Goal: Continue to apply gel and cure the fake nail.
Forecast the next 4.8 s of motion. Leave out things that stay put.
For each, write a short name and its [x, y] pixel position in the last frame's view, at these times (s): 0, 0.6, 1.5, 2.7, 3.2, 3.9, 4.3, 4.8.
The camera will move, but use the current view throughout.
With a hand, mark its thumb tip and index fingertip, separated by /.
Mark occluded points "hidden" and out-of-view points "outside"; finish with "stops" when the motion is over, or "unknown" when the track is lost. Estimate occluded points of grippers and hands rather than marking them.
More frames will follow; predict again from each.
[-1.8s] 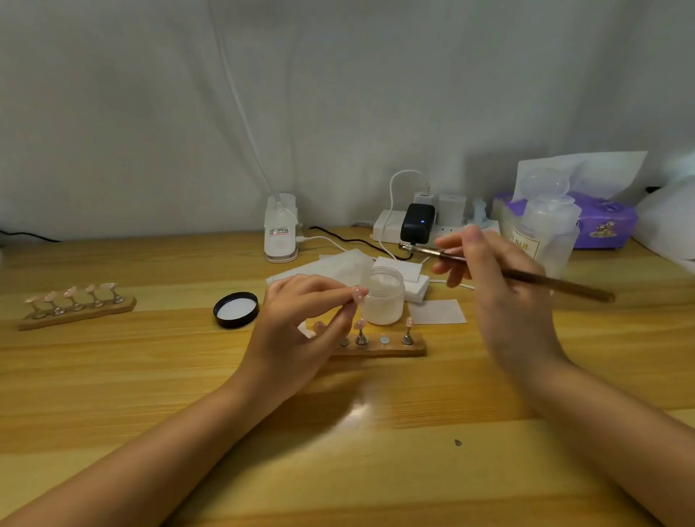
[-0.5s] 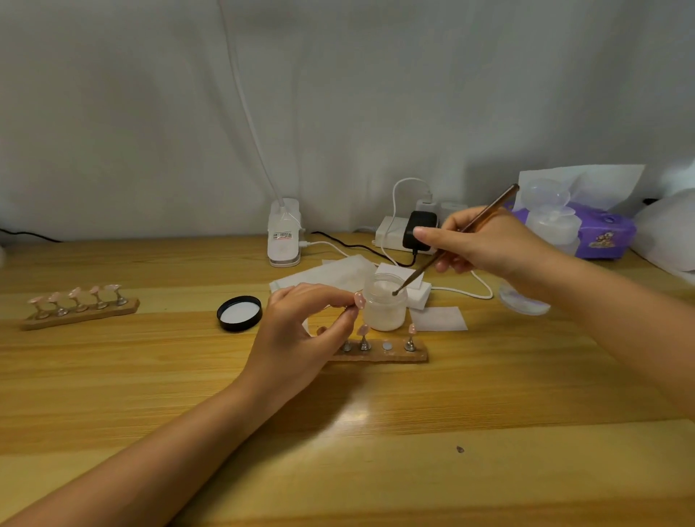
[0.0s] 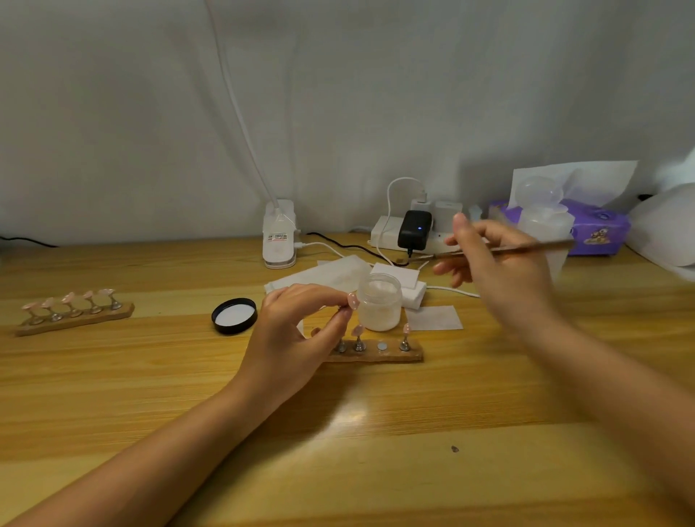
wooden-handled nail brush: [494, 252] [459, 346] [473, 352] [445, 348] [447, 346] [453, 347] [455, 354] [448, 352]
right hand: [455, 214]/[443, 238] [417, 290]/[394, 321] [427, 294]/[399, 337] [401, 303]/[378, 319] [405, 302]/[379, 318] [413, 295]/[386, 321] [411, 302]/[385, 324] [402, 303]/[382, 323]

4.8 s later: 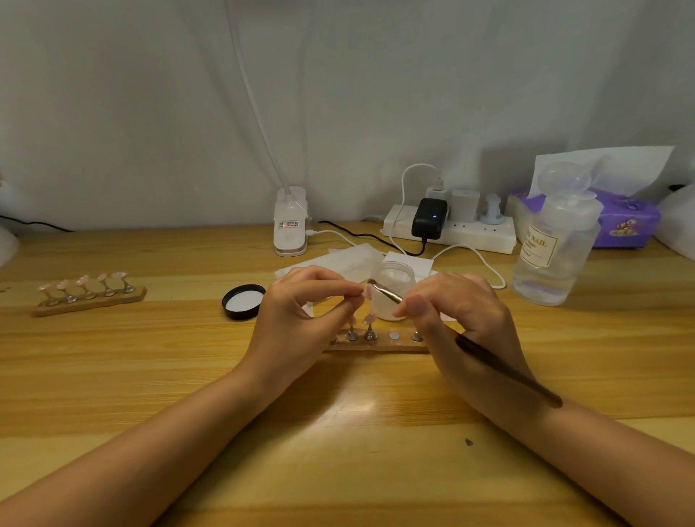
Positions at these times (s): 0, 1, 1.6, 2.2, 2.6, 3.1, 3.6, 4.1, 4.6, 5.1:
wooden-handled nail brush: [465, 342] [458, 341] [461, 347] [476, 351] [470, 349] [471, 352] [469, 353] [476, 352] [471, 348] [461, 348]
right hand: [417, 290]/[395, 311] [405, 296]/[385, 309] [402, 299]/[382, 314] [417, 292]/[394, 324] [417, 294]/[392, 325] [419, 293]/[391, 326] [416, 294]/[391, 327] [419, 289]/[394, 326] [415, 291]/[393, 317] [403, 295]/[389, 314]

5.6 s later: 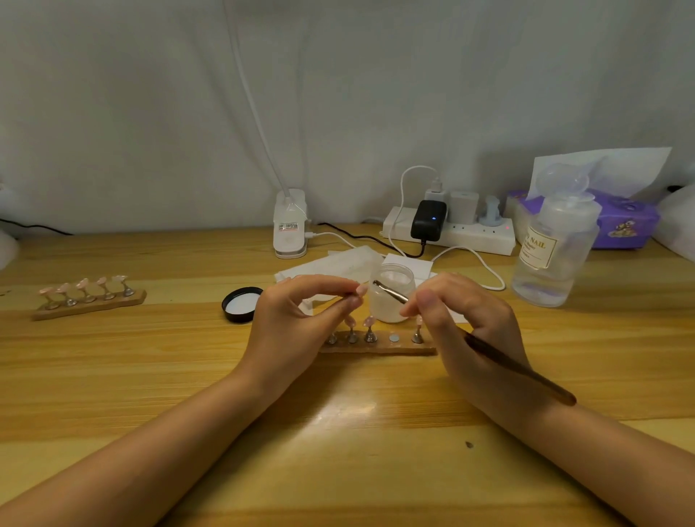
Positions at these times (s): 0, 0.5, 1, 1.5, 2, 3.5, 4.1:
left hand: [363, 301]/[364, 282] [365, 295]/[373, 278] [361, 299]/[372, 274] [366, 300]/[379, 282] stops
right hand: [422, 289]/[401, 309] [419, 288]/[398, 318] [424, 287]/[403, 322] [414, 290]/[390, 313] [409, 290]/[387, 311] [430, 286]/[400, 311] [416, 292]/[387, 316]

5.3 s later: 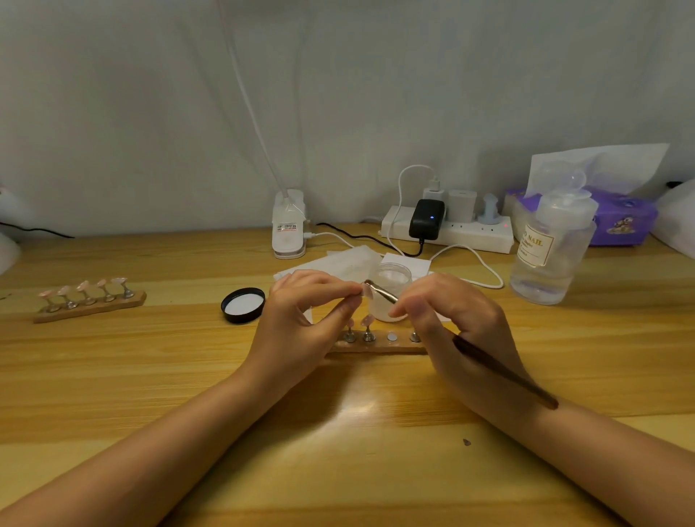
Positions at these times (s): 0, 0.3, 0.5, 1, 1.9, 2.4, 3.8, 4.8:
wooden-handled nail brush: [462, 343] [480, 346] [467, 334] [450, 338] [455, 333] [457, 334] [455, 339] [453, 211]
pink fake nail on metal peg: [366, 290] [364, 290] [366, 294] [379, 310] [393, 329] [392, 330] hidden [387, 328]
pink fake nail on metal peg: [414, 335] [414, 335] [414, 335] [414, 335] [414, 335] [414, 335] [380, 319] [361, 294]
left hand: [362, 297]/[372, 276] [363, 297]/[371, 278] [369, 303]/[375, 285] [382, 319]/[388, 290] [388, 346]/[385, 286] [389, 349]/[385, 293] [382, 322]/[374, 317] [369, 308]/[376, 293]
right hand: [417, 287]/[391, 310] [427, 285]/[400, 321] [396, 290]/[406, 297] [375, 320]/[386, 290] [386, 321]/[393, 308] [387, 325]/[397, 307] [369, 323]/[388, 296] [394, 201]/[409, 224]

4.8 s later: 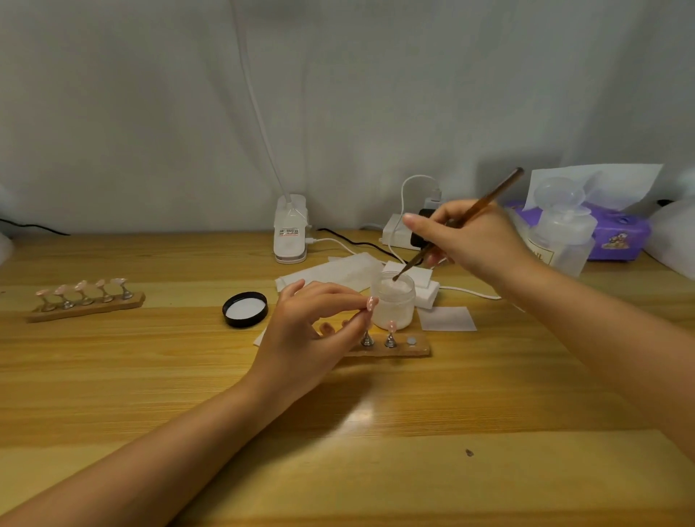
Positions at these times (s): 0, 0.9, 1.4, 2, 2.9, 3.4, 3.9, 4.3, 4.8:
wooden-handled nail brush: [458, 224] [495, 348] [492, 343] [502, 350] [500, 353] [495, 352] [495, 353] [497, 343] [491, 348]
right hand: [401, 212]/[415, 234] [428, 288]/[402, 317] [448, 281]/[408, 309] [455, 282]/[411, 324] [457, 290]/[412, 326] [448, 289]/[409, 323] [447, 286]/[408, 322] [448, 283]/[412, 319] [444, 285]/[405, 322]

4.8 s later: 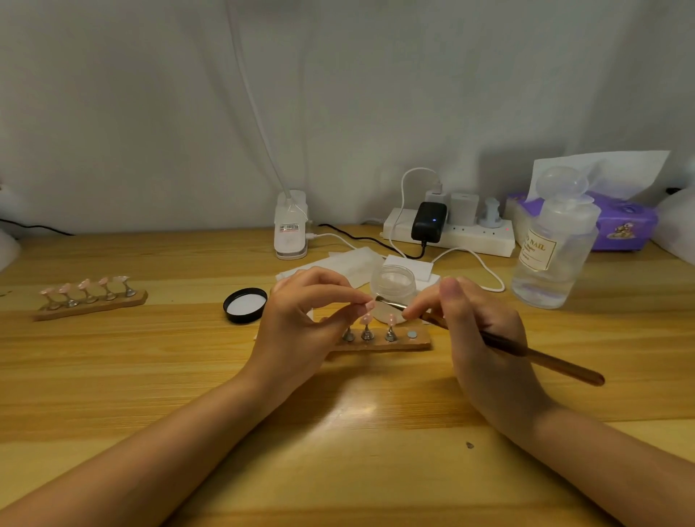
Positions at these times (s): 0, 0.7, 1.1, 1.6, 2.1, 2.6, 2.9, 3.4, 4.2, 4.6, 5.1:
wooden-handled nail brush: [490, 339] [492, 337] [485, 345] [491, 345] [494, 346] [475, 342] [491, 342] [472, 345] [488, 344] [493, 342] [535, 318]
pink fake nail on metal peg: [369, 305] [367, 299] [369, 299] [366, 299] [368, 298] [371, 297] [372, 298] [369, 299] [372, 299] [371, 300] [361, 289]
right hand: [441, 276]/[403, 314] [445, 280]/[406, 319] [432, 284]/[399, 324] [442, 285]/[399, 328] [453, 281]/[406, 315] [432, 282]/[393, 308] [443, 276]/[402, 313] [426, 284]/[389, 312] [438, 279]/[400, 311] [444, 280]/[406, 314] [483, 258]/[445, 288]

